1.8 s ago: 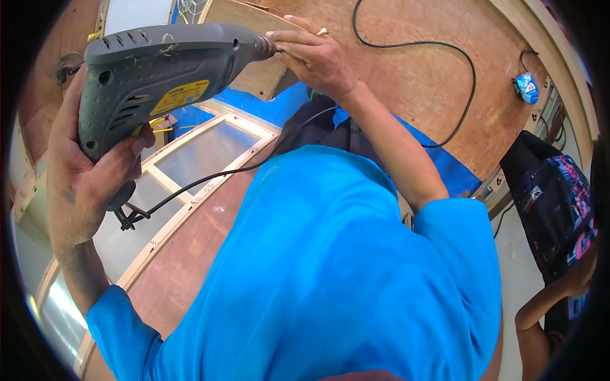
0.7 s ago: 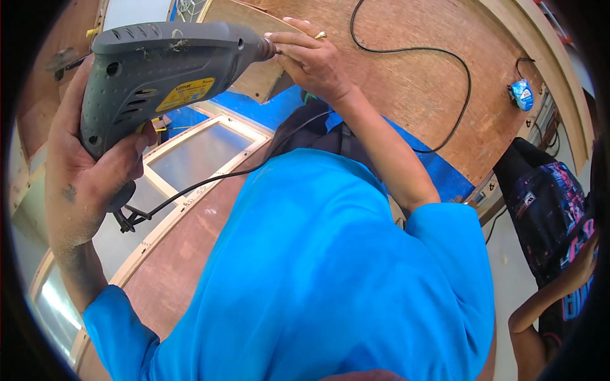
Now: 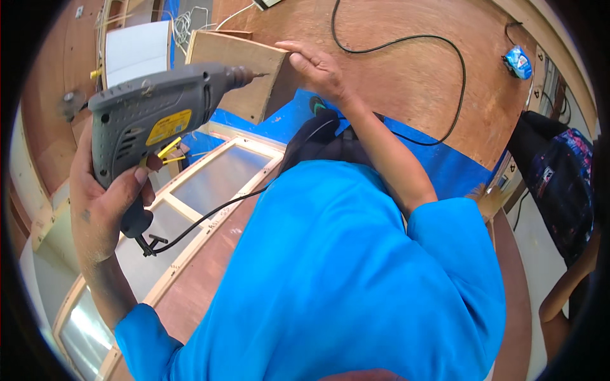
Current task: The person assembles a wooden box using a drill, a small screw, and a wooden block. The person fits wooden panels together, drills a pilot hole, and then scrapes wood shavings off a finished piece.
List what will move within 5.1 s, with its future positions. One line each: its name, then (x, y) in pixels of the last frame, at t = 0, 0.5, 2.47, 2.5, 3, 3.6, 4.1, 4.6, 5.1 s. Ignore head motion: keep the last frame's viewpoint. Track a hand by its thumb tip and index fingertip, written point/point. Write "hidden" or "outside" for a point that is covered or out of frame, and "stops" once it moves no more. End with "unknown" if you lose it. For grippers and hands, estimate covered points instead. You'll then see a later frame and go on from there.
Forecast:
gray and yellow corded electric drill: (154, 112) (160, 113) (91, 158) (96, 161) (179, 133) (340, 51) (358, 43) (381, 30) (381, 38)
three-sided plywood box: (246, 81) (246, 78) (232, 74) (229, 73) outside outside outside outside outside
left hand: (138, 173)/(126, 111) (138, 171)/(126, 113) (106, 195)/(102, 171) (111, 191)/(106, 170) (181, 158)/(192, 140) (319, 66)/(335, 57) (338, 58)/(355, 54) (373, 42)/(389, 41) (383, 41)/(392, 39)
right hand: (293, 57)/(282, 47) (280, 58)/(274, 49) (251, 48)/(264, 59) (251, 46)/(264, 57) outside unknown

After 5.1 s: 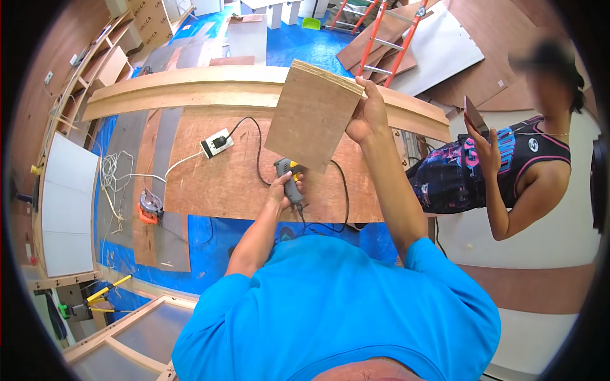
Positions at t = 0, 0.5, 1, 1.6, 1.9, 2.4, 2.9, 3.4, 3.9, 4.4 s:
three-sided plywood box: (313, 112) (304, 101) (254, 133) (160, 247) (154, 264) (146, 250) (126, 231) (110, 223) (70, 211) (63, 190)
left hand: (291, 173)/(295, 170) (288, 178)/(282, 179) (233, 182)/(228, 163) (128, 254)/(133, 241) (124, 267)/(129, 260) (119, 250)/(125, 251) (119, 244)/(125, 242) (109, 239)/(114, 240) (65, 232)/(61, 217) (54, 198)/(52, 189)
right hand: (360, 78)/(340, 81) (337, 106)/(319, 93) (297, 138)/(269, 121) (156, 243)/(153, 228) (138, 242)/(146, 242) (136, 209)/(142, 222) (125, 207)/(131, 211) (107, 210)/(115, 209) (60, 185)/(70, 191) (58, 166)/(64, 176)

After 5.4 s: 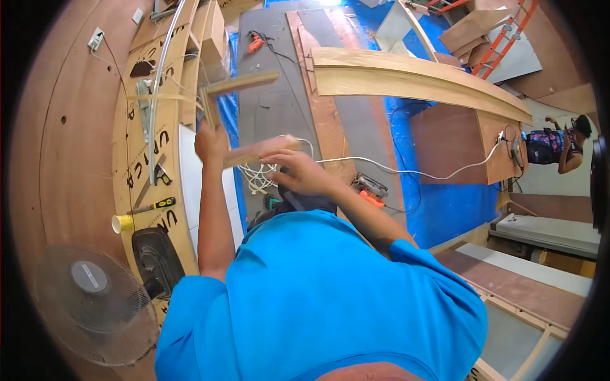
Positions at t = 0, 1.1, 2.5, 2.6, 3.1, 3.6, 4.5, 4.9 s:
three-sided plywood box: (238, 116) (288, 13) outside outside (413, 6) (421, 3) (416, 4) (414, 6)
small wooden block hand plane: hidden hidden hidden (411, 5) (411, 5) (411, 5) outside outside
left hand: (218, 122)/(210, 118) (268, 31)/(275, 32) outside outside outside (406, 4)/(413, 4) outside outside
right hand: (272, 178)/(263, 163) (287, 26)/(294, 25) outside outside (409, 1)/(410, 6) outside/(410, 1) outside/(406, 1) (402, 0)/(404, 3)

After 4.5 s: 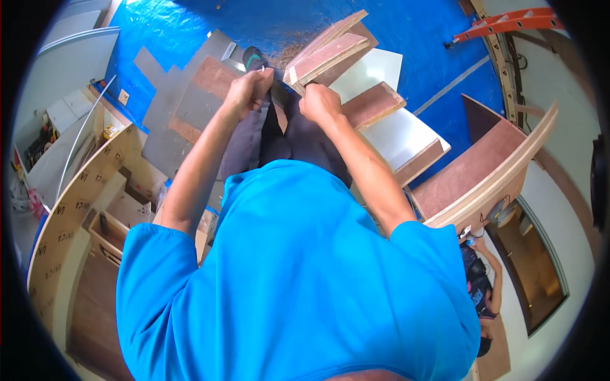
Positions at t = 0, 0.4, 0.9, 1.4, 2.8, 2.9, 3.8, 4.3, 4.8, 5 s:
small wooden block hand plane: (261, 84) (281, 71) (284, 68) (282, 74) (283, 72) (285, 72) (286, 70) (281, 71) (287, 74) (290, 62)
left hand: (261, 72)/(267, 76) (290, 69)/(290, 73) (289, 65)/(286, 68) (286, 75)/(286, 83) (290, 72)/(290, 73) (285, 76)/(286, 73) (289, 69)/(289, 69) (284, 72)/(282, 76) (289, 75)/(288, 75) (293, 63)/(293, 70)

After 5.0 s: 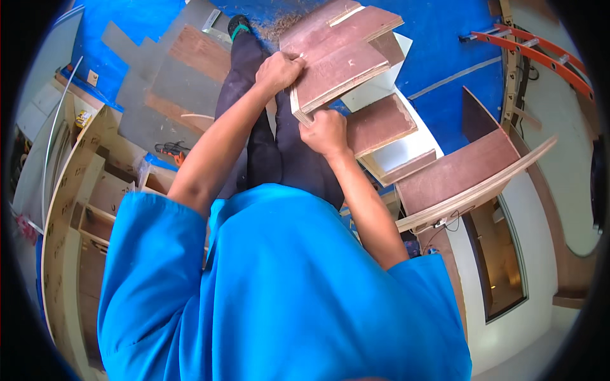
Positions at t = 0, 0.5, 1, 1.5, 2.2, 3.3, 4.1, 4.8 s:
three-sided plywood box: (353, 95) (351, 97) (352, 97) (350, 93) (372, 117) (345, 89) (345, 97) (353, 95)
small wooden block hand plane: (294, 63) (277, 61) (290, 89) (249, 47) (274, 28) (265, 71) (282, 75) (288, 89)
left hand: (298, 68)/(296, 71) (281, 51)/(275, 54) (298, 94)/(298, 88) (230, 39)/(236, 29) (277, 32)/(268, 29) (266, 73)/(271, 69) (286, 77)/(289, 72) (291, 90)/(288, 83)
right hand: (302, 119)/(310, 121) (302, 120)/(309, 122) (303, 119)/(312, 121) (302, 119)/(310, 121) (318, 164)/(319, 148) (298, 103)/(312, 106) (301, 110)/(306, 113) (301, 118)/(310, 118)

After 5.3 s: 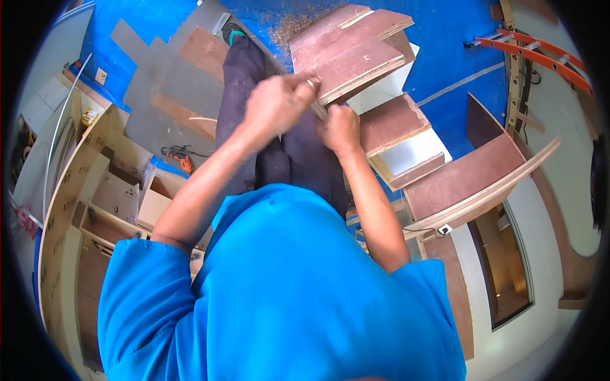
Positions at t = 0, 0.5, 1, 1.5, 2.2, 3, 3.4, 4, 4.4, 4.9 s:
three-sided plywood box: (369, 95) (365, 95) (387, 145) (344, 116) (333, 109) (326, 99) (327, 105) (322, 113) (324, 113) (327, 106)
small wooden block hand plane: (305, 84) (267, 30) (282, 82) (251, 90) (259, 83) (220, 58) (291, 70) (292, 71) (297, 63) (297, 47)
left hand: (310, 85)/(307, 76) (269, 30)/(276, 37) (272, 117)/(318, 68) (250, 95)/(270, 86) (262, 84)/(273, 83) (232, 57)/(223, 49) (293, 66)/(299, 59) (298, 72)/(297, 68) (305, 64)/(302, 60) (307, 47)/(296, 55)
right hand: (317, 111)/(325, 115) (348, 118)/(357, 114) (453, 113)/(421, 78) (373, 57)/(358, 55) (343, 79)/(341, 46) (348, 68)/(339, 46) (329, 80)/(328, 64) (328, 83)/(327, 74) (328, 82)/(328, 76) (327, 86)/(326, 79)

